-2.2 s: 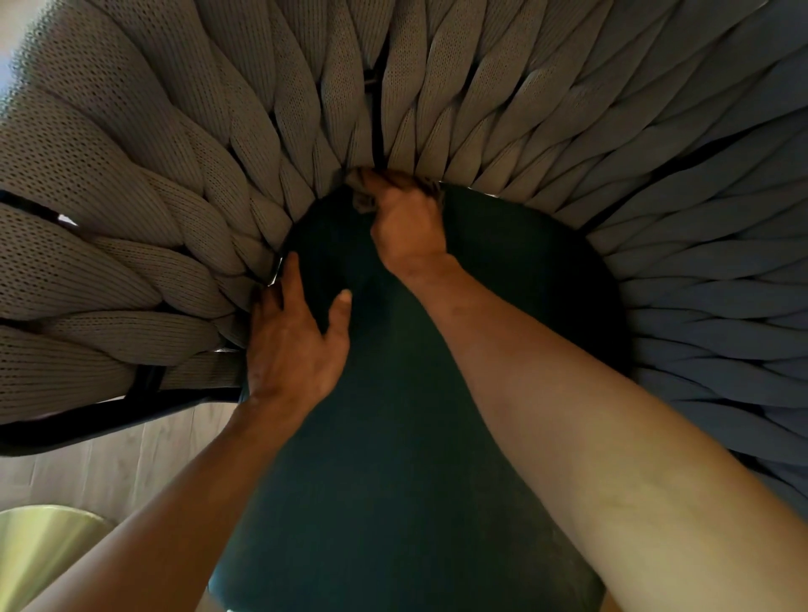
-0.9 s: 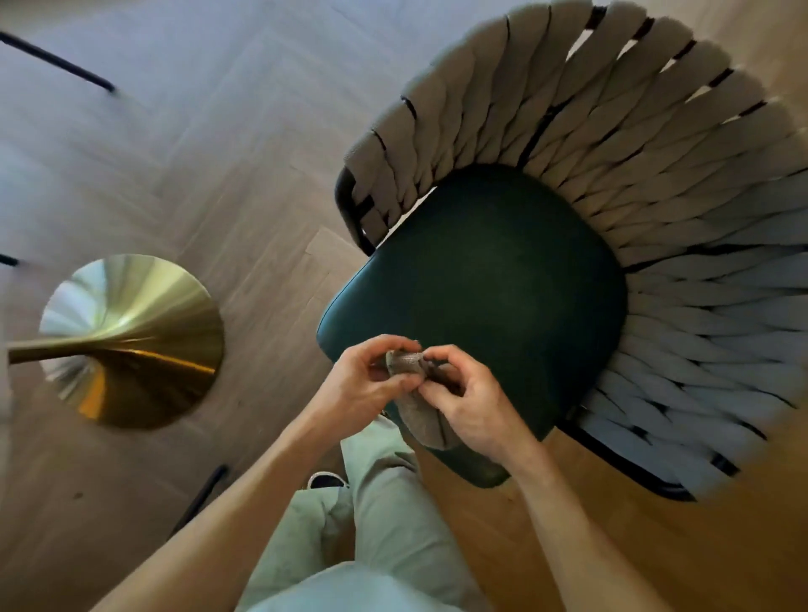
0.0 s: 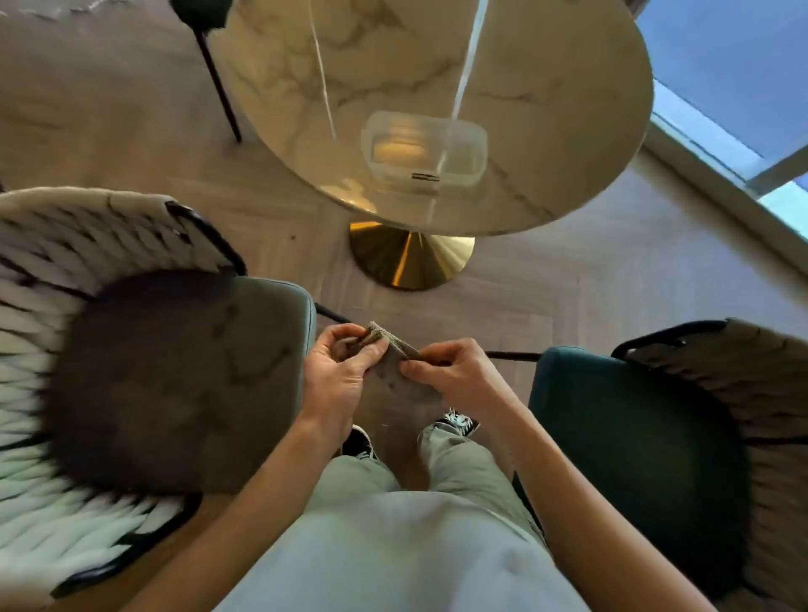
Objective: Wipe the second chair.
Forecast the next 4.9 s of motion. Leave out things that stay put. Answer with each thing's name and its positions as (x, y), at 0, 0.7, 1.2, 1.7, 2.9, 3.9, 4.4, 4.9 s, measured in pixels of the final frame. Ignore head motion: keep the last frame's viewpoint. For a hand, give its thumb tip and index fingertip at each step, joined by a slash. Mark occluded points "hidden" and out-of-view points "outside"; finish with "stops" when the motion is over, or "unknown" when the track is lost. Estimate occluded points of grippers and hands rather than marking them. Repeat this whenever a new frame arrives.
small grey-brown cleaning cloth: (391, 353) (289, 380) (310, 330) (293, 313) (276, 397) (270, 410) (252, 457) (282, 308)
left hand: (386, 342)/(369, 332) (263, 401)/(243, 389) (277, 457)/(271, 459) (266, 472)/(248, 494) (254, 489)/(245, 498) (238, 499)/(238, 496) (233, 501)/(237, 492) (229, 492)/(231, 495)
right hand: (399, 367)/(397, 368) (294, 392)/(305, 388) (316, 331)/(316, 334) (302, 310)/(286, 312) (290, 397)/(272, 402) (279, 408)/(264, 415) (261, 460)/(253, 465) (292, 306)/(282, 309)

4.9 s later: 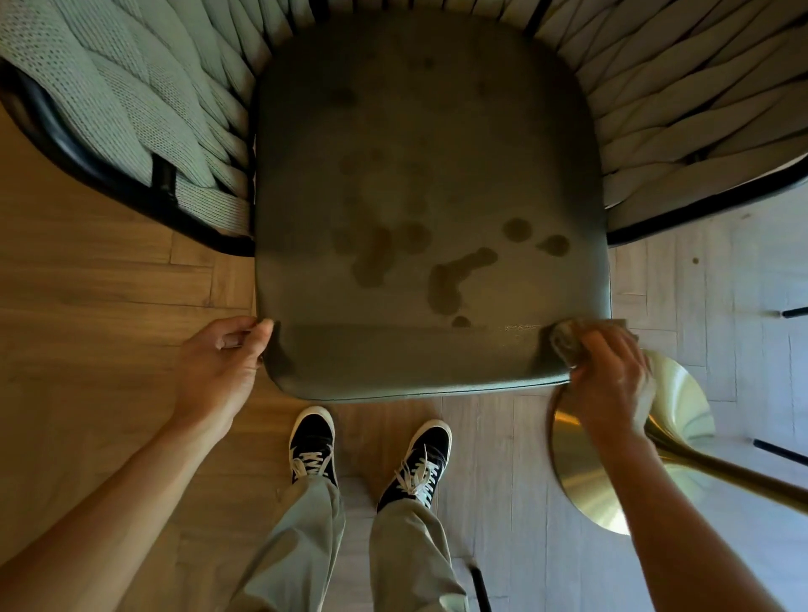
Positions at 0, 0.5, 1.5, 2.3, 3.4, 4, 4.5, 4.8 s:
small grey-brown cleaning cloth: (578, 338) (503, 333) (473, 322) (441, 315) (547, 294) (546, 290) (297, 282) (307, 284)
left hand: (269, 317)/(264, 318) (272, 325)/(264, 318) (265, 312)/(259, 299) (272, 307)/(259, 285) (270, 294)/(257, 276) (270, 296)/(263, 276) (231, 263)/(257, 281) (242, 261)/(261, 278)
right hand: (584, 354)/(579, 339) (520, 350)/(499, 331) (487, 345)/(471, 320) (445, 330)/(428, 305) (560, 326)/(547, 285) (562, 303)/(543, 279) (277, 301)/(262, 282) (318, 300)/(303, 282)

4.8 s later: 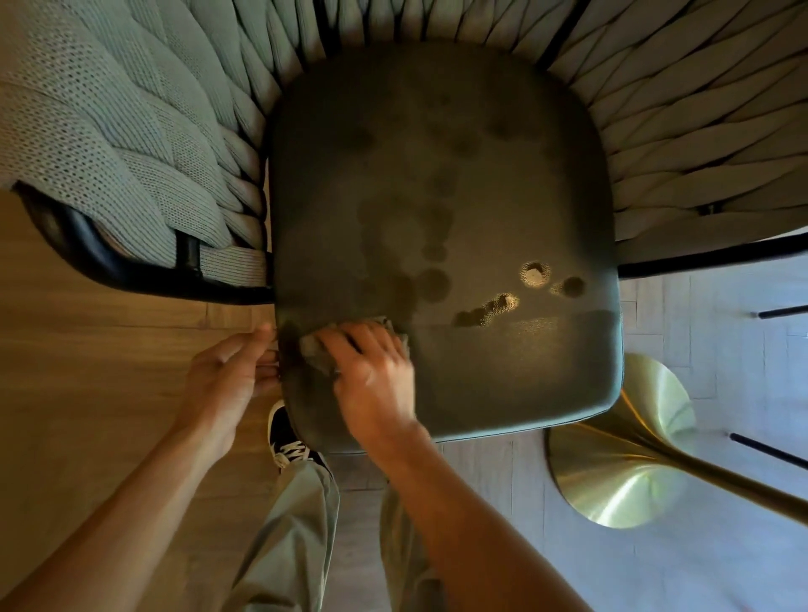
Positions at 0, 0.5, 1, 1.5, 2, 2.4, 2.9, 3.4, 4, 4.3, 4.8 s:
small grey-brown cleaning cloth: (333, 343) (572, 312) (565, 307) (320, 323) (382, 316) (588, 294) (479, 297) (270, 306) (467, 299) (590, 289) (492, 285)
left hand: (265, 321)/(283, 334) (288, 321)/(286, 327) (288, 325)/(280, 319) (250, 306)/(283, 323) (276, 312)/(284, 321) (289, 317)/(280, 308) (290, 316)/(284, 313) (236, 296)/(276, 307) (288, 298)/(282, 296) (284, 296)/(280, 298) (283, 297)/(275, 286)
right hand: (346, 361)/(328, 339) (589, 334)/(573, 303) (579, 324)/(563, 299) (339, 338)/(315, 314) (395, 342)/(373, 311) (603, 305)/(587, 284) (500, 314)/(479, 287) (284, 315)/(268, 296) (492, 323)/(470, 283) (589, 294)/(582, 276) (513, 303)/(496, 270)

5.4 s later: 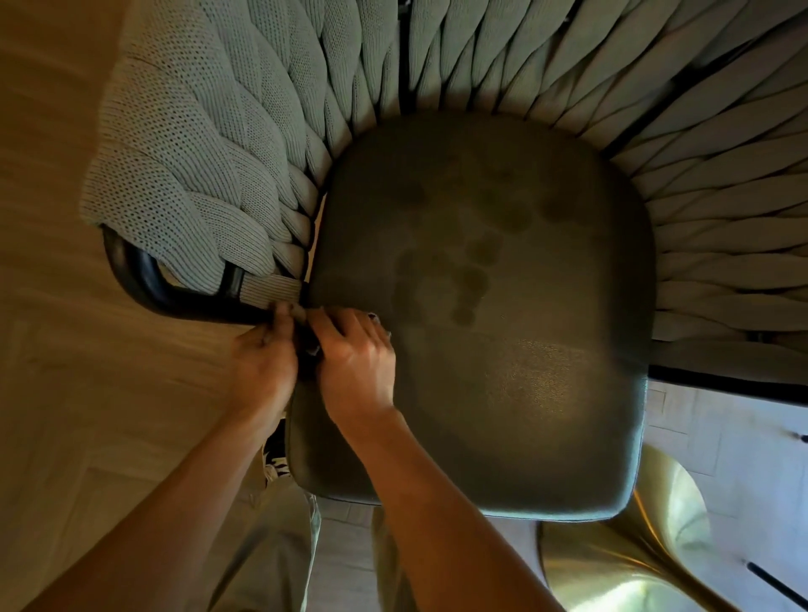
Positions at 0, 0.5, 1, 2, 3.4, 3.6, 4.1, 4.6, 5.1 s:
small grey-brown cleaning cloth: (316, 326) (524, 353) (619, 357) (394, 319) (329, 293) (335, 295) (532, 314) (595, 310) (349, 281)
left hand: (279, 304)/(306, 326) (315, 321)/(302, 302) (310, 325)/(302, 303) (312, 298)/(305, 295) (304, 257)/(310, 285) (318, 255)/(324, 295) (348, 286)/(314, 264) (349, 285)/(315, 261) (322, 228)/(330, 281)
right hand: (322, 336)/(314, 319) (540, 382)/(532, 343) (628, 366)/(627, 346) (412, 330)/(399, 307) (329, 298)/(322, 281) (334, 304)/(331, 282) (551, 341)/(541, 302) (608, 328)/(602, 301) (361, 286)/(349, 268)

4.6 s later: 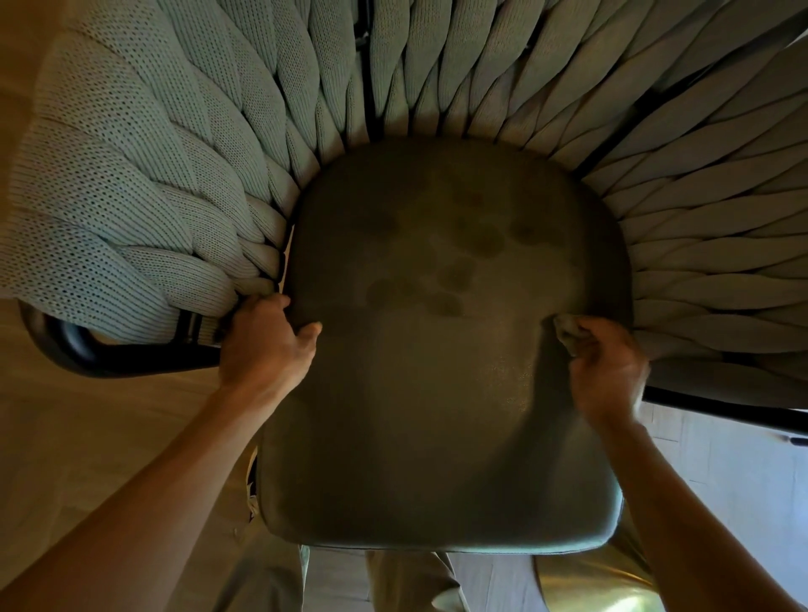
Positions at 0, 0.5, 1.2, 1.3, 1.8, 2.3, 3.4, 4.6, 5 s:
small grey-brown cleaning cloth: (572, 333) (318, 317) (515, 319) (558, 321) (528, 306) (301, 280) (564, 287) (552, 271) (573, 263)
left hand: (319, 319)/(284, 295) (287, 265)/(298, 316) (313, 298)/(281, 275) (315, 298)/(282, 270) (315, 296)/(286, 271) (265, 250)/(274, 285) (307, 280)/(292, 264) (330, 261)/(287, 246) (327, 258)/(291, 237)
right hand: (586, 351)/(579, 324) (330, 321)/(317, 303) (532, 348)/(520, 312) (575, 343)/(564, 312) (545, 318)/(533, 293) (304, 301)/(299, 280) (576, 301)/(568, 275) (569, 290)/(561, 261) (588, 277)/(577, 254)

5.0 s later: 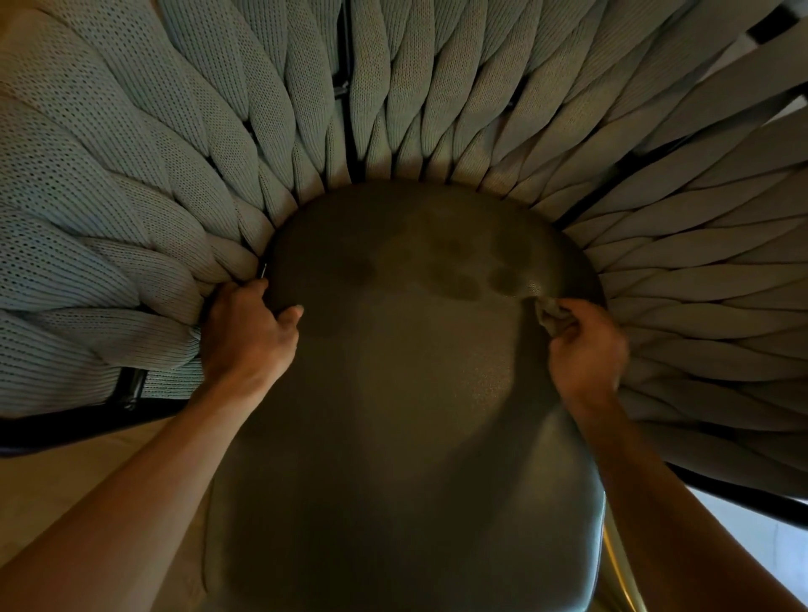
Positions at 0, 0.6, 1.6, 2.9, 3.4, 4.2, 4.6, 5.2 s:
small grey-brown cleaning cloth: (553, 315) (287, 274) (574, 299) (467, 270) (551, 269) (286, 227) (439, 245) (525, 244)
left hand: (299, 302)/(263, 277) (257, 258)/(267, 289) (306, 284)/(266, 264) (310, 273)/(265, 251) (313, 271)/(275, 237) (287, 261)/(285, 250) (306, 263)/(273, 238) (298, 240)/(282, 215)
right hand: (569, 331)/(558, 307) (277, 280)/(281, 268) (589, 315)/(581, 293) (490, 288)/(477, 258) (566, 282)/(557, 260) (298, 241)/(295, 218) (463, 261)/(448, 234) (543, 261)/(534, 232)

